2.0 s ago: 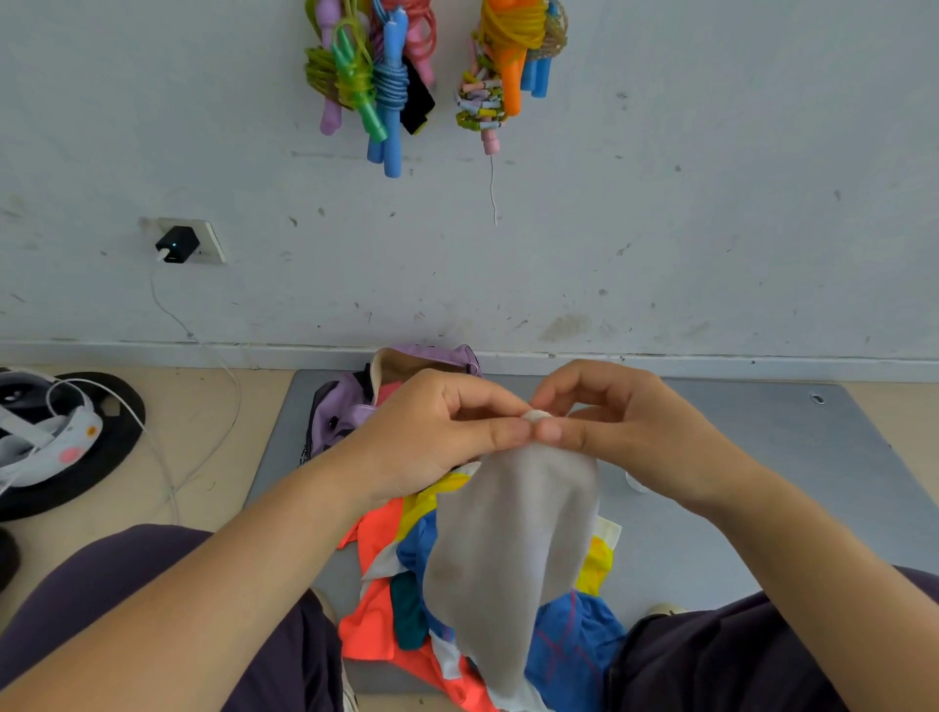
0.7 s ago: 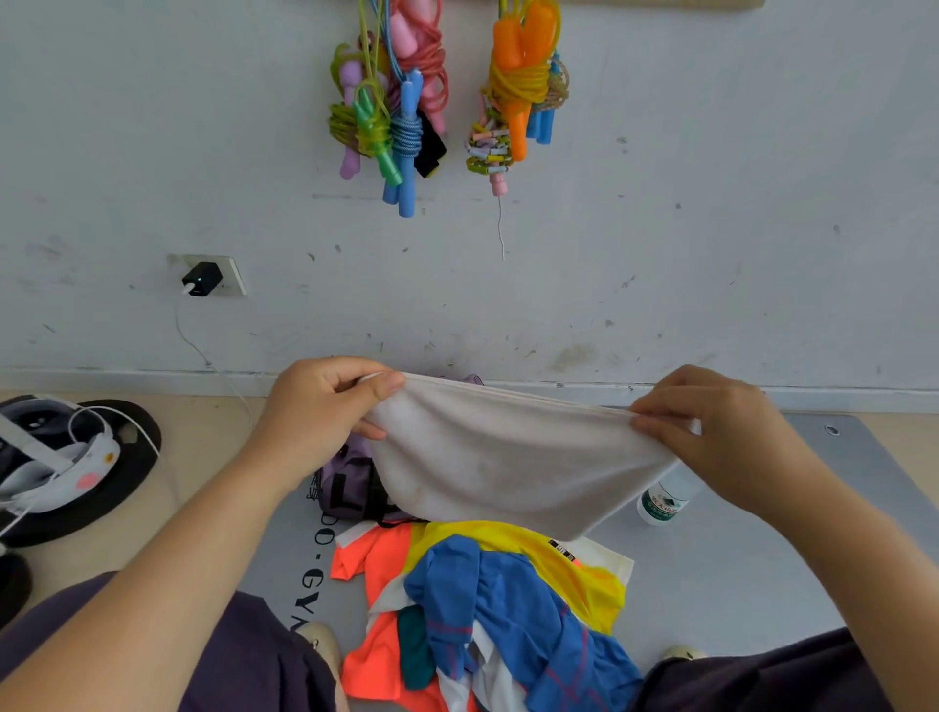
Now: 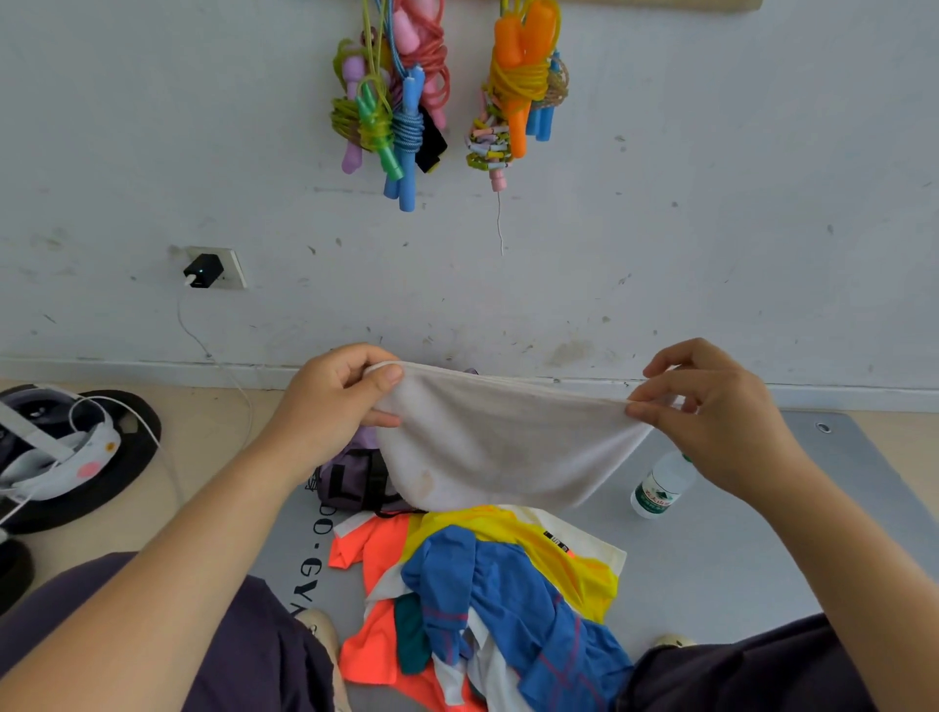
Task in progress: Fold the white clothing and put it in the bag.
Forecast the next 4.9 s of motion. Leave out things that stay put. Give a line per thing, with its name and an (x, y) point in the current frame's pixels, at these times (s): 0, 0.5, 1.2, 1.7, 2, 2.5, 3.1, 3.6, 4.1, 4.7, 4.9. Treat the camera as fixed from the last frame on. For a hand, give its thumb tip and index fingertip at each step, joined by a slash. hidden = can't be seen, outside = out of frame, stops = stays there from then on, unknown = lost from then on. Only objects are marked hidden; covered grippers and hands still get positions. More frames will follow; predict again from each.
white cloth: (506, 440) (514, 468) (493, 533) (517, 505) (494, 500) (507, 447) (514, 457) (504, 450) (516, 455) (498, 452) (498, 461)
left hand: (391, 369)/(402, 380) (376, 348)/(374, 363) (503, 434)/(511, 434) (527, 433)/(531, 432) (488, 406)/(491, 401) (449, 397)/(455, 396) (456, 355)/(478, 364) (486, 390)/(475, 404) (457, 367)/(462, 327) (463, 402)/(466, 382) (468, 404)/(456, 396)
right hand: (632, 407)/(628, 408) (636, 379)/(662, 408) (529, 448)/(525, 443) (525, 437)/(543, 435) (544, 454)/(547, 432) (560, 435)/(573, 431) (599, 365)/(592, 388) (575, 388)/(546, 382) (581, 369)/(577, 352) (558, 410)/(560, 391) (561, 400)/(566, 411)

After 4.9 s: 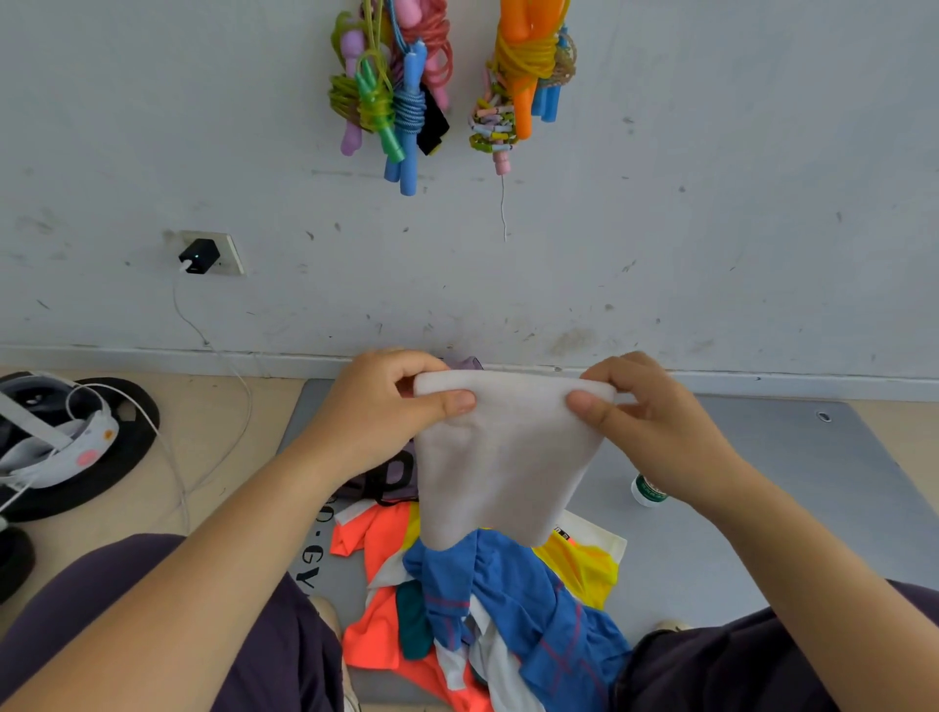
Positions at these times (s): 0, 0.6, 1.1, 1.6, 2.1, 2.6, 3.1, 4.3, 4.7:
white cloth: (505, 452) (535, 424) (528, 442) (517, 445) (542, 398) (510, 436) (551, 454) (452, 362) (457, 391)
purple duffel bag: (389, 473) (389, 473) (389, 473) (389, 473) (389, 473) (389, 473) (389, 473) (389, 473) (391, 403)
left hand: (474, 394)/(462, 386) (489, 394)/(507, 383) (502, 429)/(487, 348) (476, 391)/(470, 388) (496, 383)/(499, 393) (521, 411)/(500, 374) (533, 407)/(538, 391) (441, 309)/(440, 330) (406, 404)/(402, 398)
right hand: (569, 390)/(575, 402) (622, 338)/(575, 359) (558, 408)/(565, 366) (575, 394)/(577, 421) (561, 390)/(596, 409) (541, 397)/(543, 395) (549, 393)/(522, 389) (460, 352)/(456, 364) (451, 376)/(464, 392)

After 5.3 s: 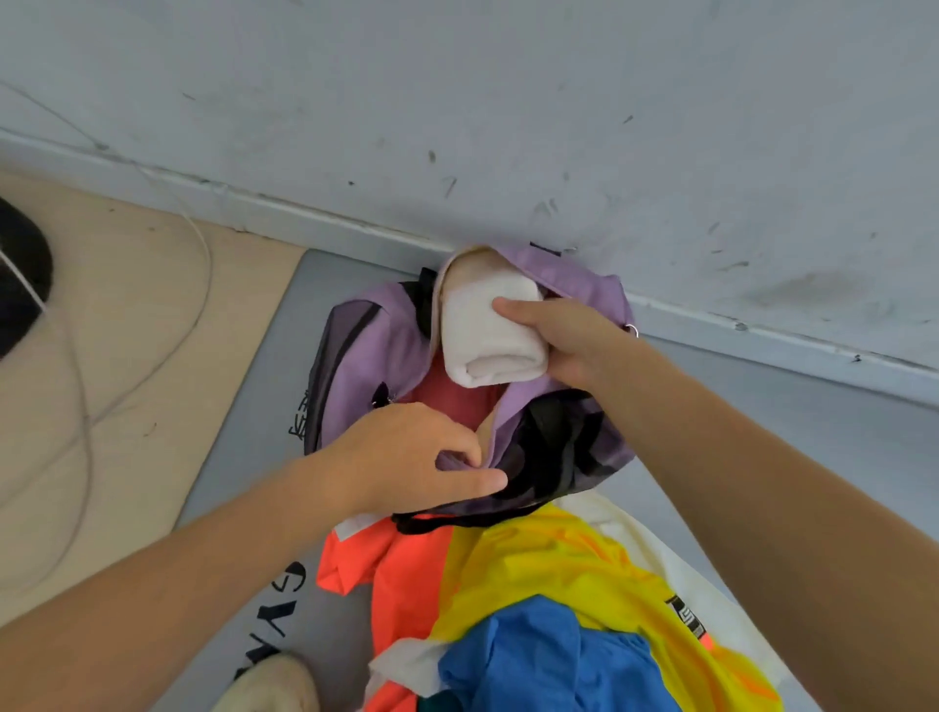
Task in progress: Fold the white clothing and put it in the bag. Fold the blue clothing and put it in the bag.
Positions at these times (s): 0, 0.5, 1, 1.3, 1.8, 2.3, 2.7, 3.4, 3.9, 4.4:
white cloth: (489, 323) (553, 375) (532, 385) (552, 397) (552, 397) (552, 397) (552, 406) (549, 415) (568, 428) hidden
blue T-shirt: (550, 664) (550, 664) (550, 664) (550, 664) (550, 664) (550, 664) (550, 664) (550, 664) outside outside
purple duffel bag: (467, 404) (476, 404) (488, 415) (504, 420) (535, 528) (563, 540) (554, 499) (576, 571) hidden hidden
left hand: (498, 468)/(459, 469) (475, 415)/(450, 330) (479, 426)/(451, 337) (464, 422)/(443, 360) (505, 493)/(490, 471) (510, 493)/(475, 457) (505, 501)/(486, 469) (509, 496)/(484, 452) (562, 600)/(533, 596) outside
right hand: (490, 308)/(498, 314) (553, 362)/(573, 342) (537, 377)/(558, 356) (559, 441)/(616, 458) (614, 490)/(628, 476) (560, 454)/(574, 474) (562, 406)/(592, 406) (566, 412)/(588, 395) (556, 650)/(573, 639) unknown

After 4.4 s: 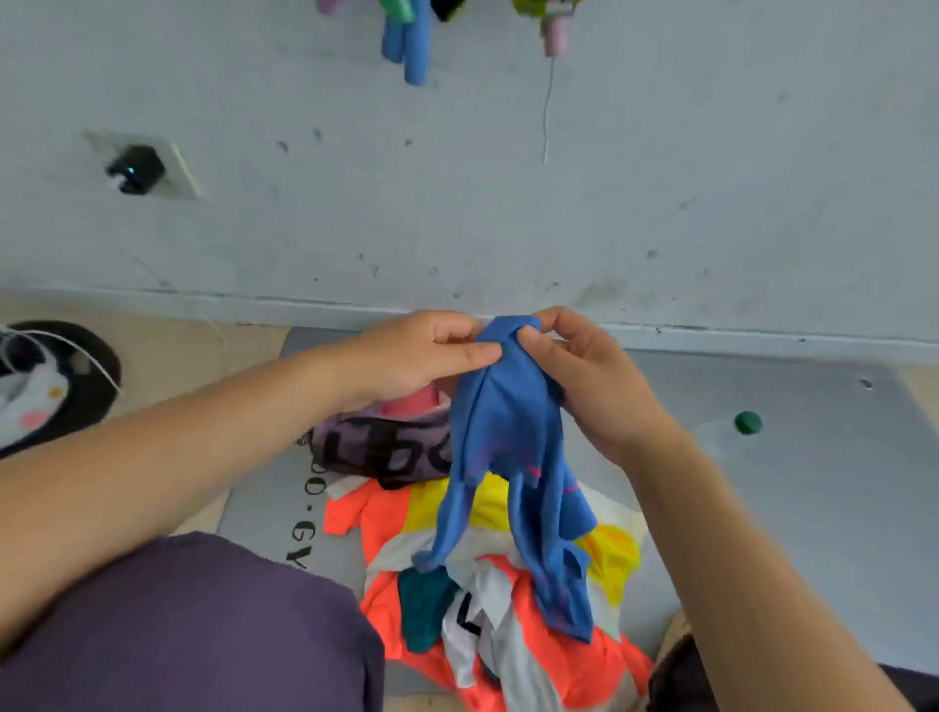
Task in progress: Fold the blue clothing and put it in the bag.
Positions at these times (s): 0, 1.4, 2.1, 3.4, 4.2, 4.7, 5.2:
blue T-shirt: (514, 440) (539, 495) (503, 473) (527, 479) (531, 496) (545, 490) (528, 492)
left hand: (494, 352)/(503, 363) (617, 587)/(596, 446) (619, 525)/(616, 523) (559, 456)/(566, 483) (599, 506)/(610, 475) (566, 608)/(549, 573) (492, 486)/(475, 488)
right hand: (519, 333)/(515, 343) (614, 510)/(582, 509) (672, 382)/(658, 375) (681, 430)/(669, 412) (667, 448)/(660, 491) (718, 431)/(663, 456) (724, 399)/(691, 417)

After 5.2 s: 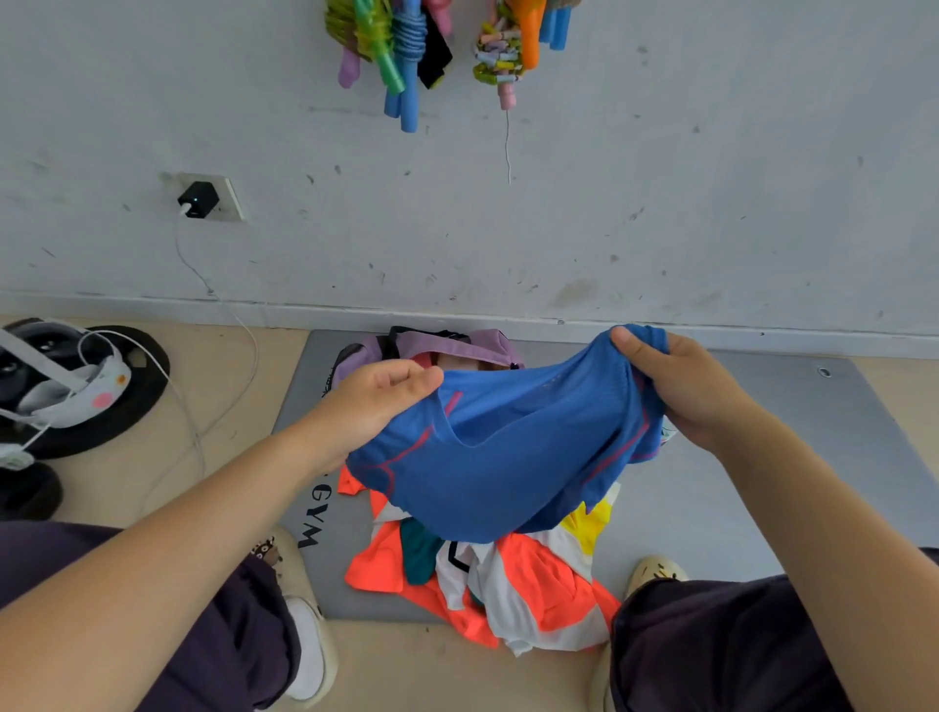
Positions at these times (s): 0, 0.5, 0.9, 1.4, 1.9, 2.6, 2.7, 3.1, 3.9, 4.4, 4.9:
blue T-shirt: (506, 448) (500, 431) (507, 423) (511, 443) (500, 453) (505, 468) (503, 468) (470, 435) (528, 542) (471, 571) (474, 562)
left hand: (446, 370)/(444, 393) (414, 339)/(424, 340) (399, 325)/(387, 357) (405, 353)/(419, 366) (404, 407)/(392, 399) (411, 411)/(416, 404) (407, 388)/(421, 382) (398, 342)/(350, 342) (418, 363)/(409, 347) (430, 473)/(402, 473) (405, 506)/(384, 523)
right hand: (610, 329)/(598, 350) (619, 333)/(613, 355) (622, 323)/(608, 340) (615, 365)/(592, 382) (602, 398)/(590, 405) (598, 413)/(588, 433) (599, 388)/(574, 403) (580, 334)/(592, 334) (606, 373)/(597, 395) (535, 472)/(547, 470) (555, 508)/(571, 520)

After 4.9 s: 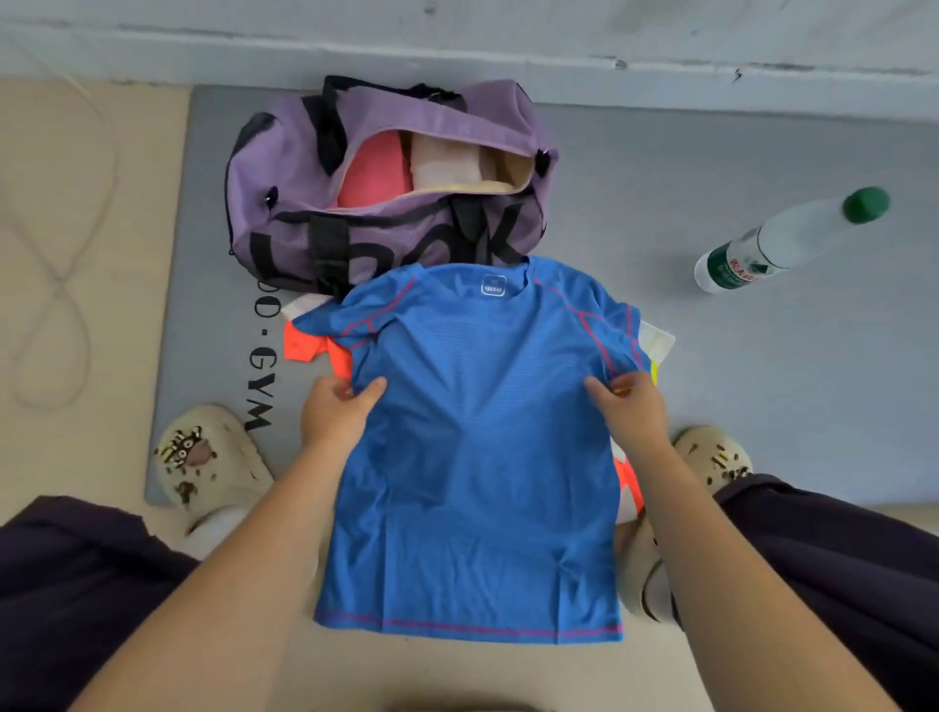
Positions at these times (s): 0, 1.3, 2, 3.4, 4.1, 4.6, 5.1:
blue T-shirt: (477, 448) (483, 409) (485, 410) (503, 281) (485, 437) (483, 432) (476, 391)
left hand: (381, 379)/(356, 398) (292, 291)/(288, 262) (303, 306)/(306, 289) (276, 276)/(287, 296) (403, 369)/(395, 353) (401, 347)/(393, 357) (378, 278)/(377, 290)
right hand: (589, 379)/(607, 392) (663, 294)/(666, 271) (673, 318)/(667, 305) (722, 301)/(712, 317) (583, 366)/(591, 367) (568, 356)/(590, 368) (579, 294)/(583, 303)

